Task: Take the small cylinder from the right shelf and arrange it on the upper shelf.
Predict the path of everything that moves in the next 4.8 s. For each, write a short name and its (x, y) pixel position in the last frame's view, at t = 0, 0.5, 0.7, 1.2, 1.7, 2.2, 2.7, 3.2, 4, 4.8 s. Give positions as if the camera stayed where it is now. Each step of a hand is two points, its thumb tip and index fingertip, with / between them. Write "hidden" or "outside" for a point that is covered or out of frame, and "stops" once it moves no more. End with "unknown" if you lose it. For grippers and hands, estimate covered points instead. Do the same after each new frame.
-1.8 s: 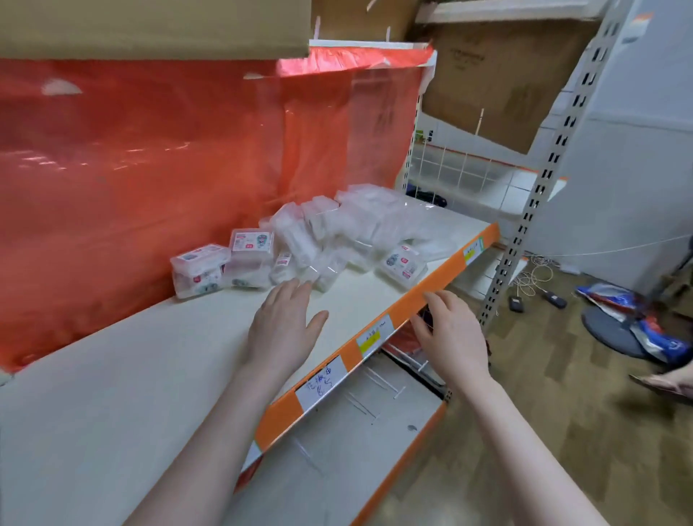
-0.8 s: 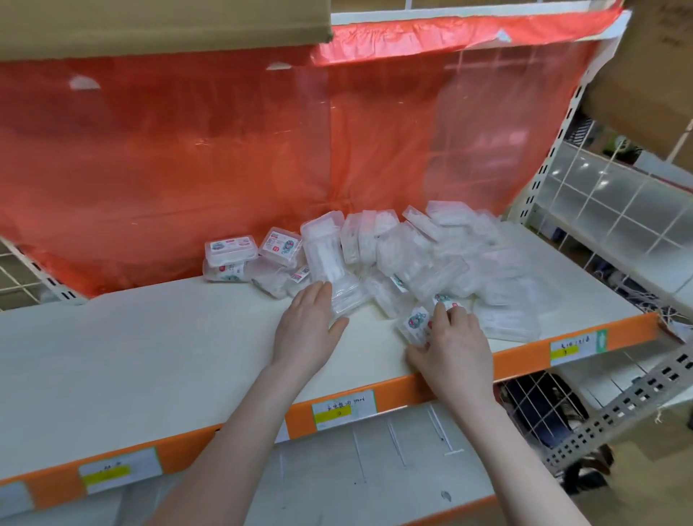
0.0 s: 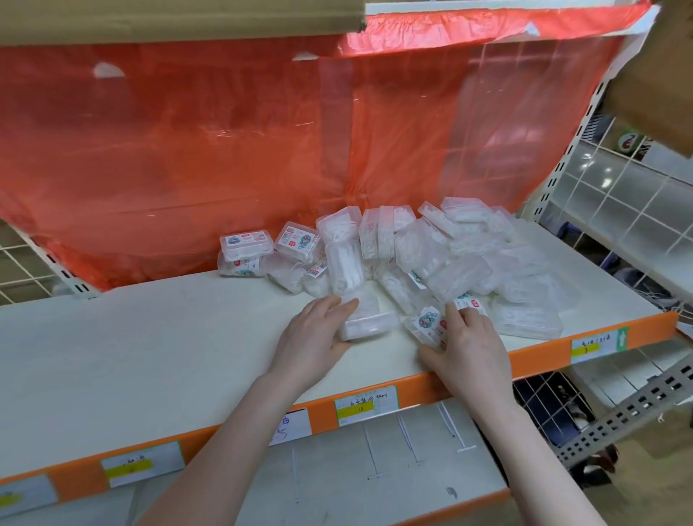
clear plastic floss box with label: (431, 325) (419, 331) (424, 336) (434, 341) (432, 344) (445, 349) (387, 360) (58, 498) outside outside
clear plastic floss box with label: (368, 323) (372, 359) (373, 359) (371, 350) (365, 347) (369, 347) (296, 366) outside outside outside
left hand: (348, 335)/(354, 293) (331, 370)/(349, 324) (330, 371)/(352, 330) (363, 376)/(362, 330) (371, 369)/(360, 319) (382, 361)/(368, 321) (308, 390)/(290, 330) outside outside outside
right hand: (432, 348)/(448, 320) (419, 351)/(434, 331) (424, 354)/(440, 338) (431, 354)/(449, 333) (431, 354)/(449, 334) (441, 361)/(463, 349) (386, 377)/(395, 340) (50, 521)/(86, 457) outside outside

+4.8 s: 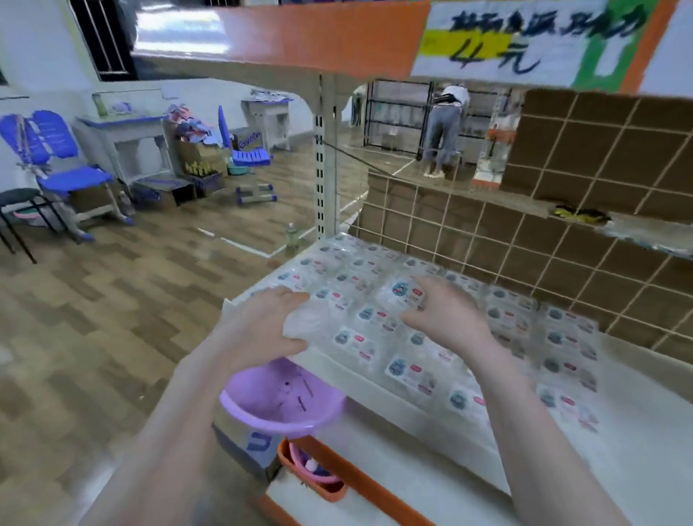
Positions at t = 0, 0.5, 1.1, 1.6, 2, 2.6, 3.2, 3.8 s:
clear plastic floss box with label: (403, 293) (342, 225) (339, 231) stops
clear plastic floss box with label: (309, 322) (268, 268) (266, 261) (268, 261) (279, 264) (349, 279) (363, 292) (361, 276)
left hand: (307, 341)/(311, 290) (267, 279)/(283, 239) (265, 271)/(280, 235) (268, 271)/(282, 235) (277, 273)/(293, 239) (343, 286)/(359, 264) (355, 303)/(362, 288) (371, 259)/(384, 257)
right hand: (405, 313)/(411, 286) (346, 240)/(353, 234) (340, 246)/(346, 242) (341, 243)/(342, 234) (355, 237)/(366, 227) (424, 292)/(438, 285) (430, 305)/(445, 293) (430, 303)/(441, 293)

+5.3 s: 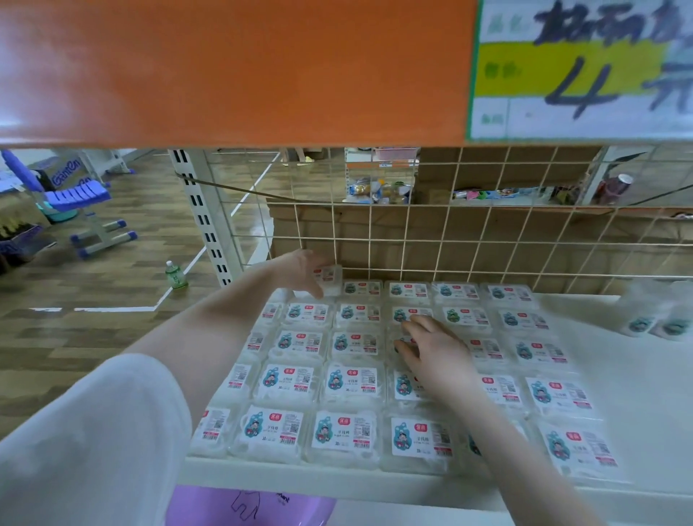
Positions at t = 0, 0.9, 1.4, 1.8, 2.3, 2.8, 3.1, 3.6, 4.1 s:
left hand: (319, 294)/(327, 258) (313, 291)/(319, 264) (304, 296)/(308, 268) (323, 299)/(323, 272) (485, 378)/(480, 338) outside outside outside outside
right hand: (396, 334)/(399, 315) (397, 334)/(399, 314) (395, 333)/(399, 316) (455, 356)/(468, 350) outside outside outside outside outside

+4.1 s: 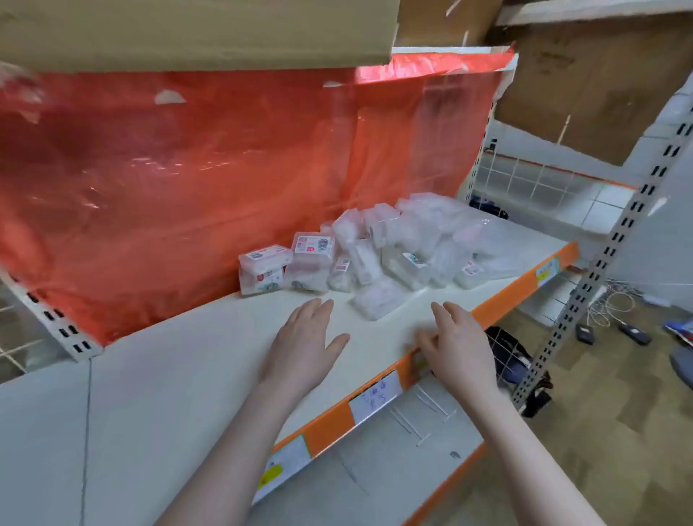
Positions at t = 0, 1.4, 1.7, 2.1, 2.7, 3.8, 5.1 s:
clear plastic floss box with label: (380, 298) (380, 302) (379, 310) (381, 305) (382, 316) outside hidden
clear plastic floss box with label: (445, 264) (448, 260) (442, 278) (437, 279) (434, 292) (202, 513) hidden
left hand: (345, 326)/(329, 292) (386, 306)/(366, 282) (385, 313)/(364, 289) (388, 310)/(369, 280) (394, 330)/(371, 301) outside unknown
right hand: (429, 338)/(439, 320) (438, 283)/(452, 259) (449, 296)/(453, 284) (434, 294)/(435, 274) (428, 307)/(423, 281) (220, 512)/(216, 451) unknown

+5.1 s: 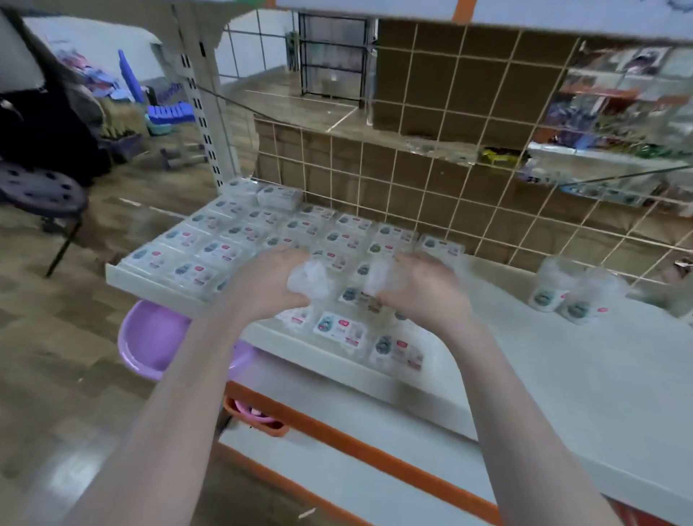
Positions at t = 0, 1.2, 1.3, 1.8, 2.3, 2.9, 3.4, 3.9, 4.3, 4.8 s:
clear plastic floss box with label: (311, 279) (239, 240) (241, 240) (249, 242) (254, 237) (260, 244) (260, 243) (260, 243) (260, 243) (254, 239)
clear plastic floss box with label: (381, 275) (312, 244) (312, 244) (307, 210) (340, 250) (333, 242) (336, 245) (336, 243) (332, 243) (329, 231)
left hand: (306, 297)/(308, 248) (237, 248)/(230, 232) (239, 249)/(233, 233) (243, 253)/(251, 228) (248, 251)/(249, 233) (251, 252)/(259, 233) (254, 252)/(264, 226) (252, 251)/(264, 227) (253, 250)/(263, 228) (248, 255)/(253, 230)
right hand: (384, 287)/(393, 263) (299, 252)/(316, 225) (298, 253)/(314, 228) (293, 222)/(309, 191) (333, 263)/(364, 234) (326, 265)/(347, 231) (335, 261)/(330, 217) (311, 248)/(346, 225) (317, 255)/(327, 221) (319, 244)/(325, 217)

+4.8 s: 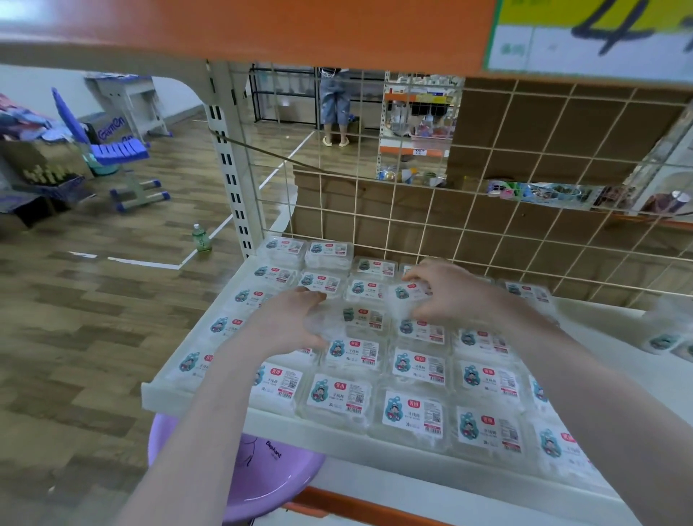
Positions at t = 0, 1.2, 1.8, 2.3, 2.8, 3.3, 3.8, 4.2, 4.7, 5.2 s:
clear plastic floss box with label: (327, 319) (338, 321) (429, 346) (434, 334) (417, 320) (415, 321) (418, 325) (421, 334) (417, 341) (432, 294)
clear plastic floss box with label: (410, 295) (377, 260) stops
left hand: (328, 342)/(320, 306) (328, 334)/(333, 306) (422, 363)/(434, 322) (437, 334)/(430, 343) (427, 318)/(430, 288) (401, 348)/(424, 294) (421, 355)/(438, 297) (430, 354)/(398, 320) (403, 362)/(439, 313) (426, 310)/(436, 282)
right hand: (406, 314)/(398, 277) (430, 302)/(444, 281) (512, 351)/(518, 335) (514, 361)/(523, 350) stops

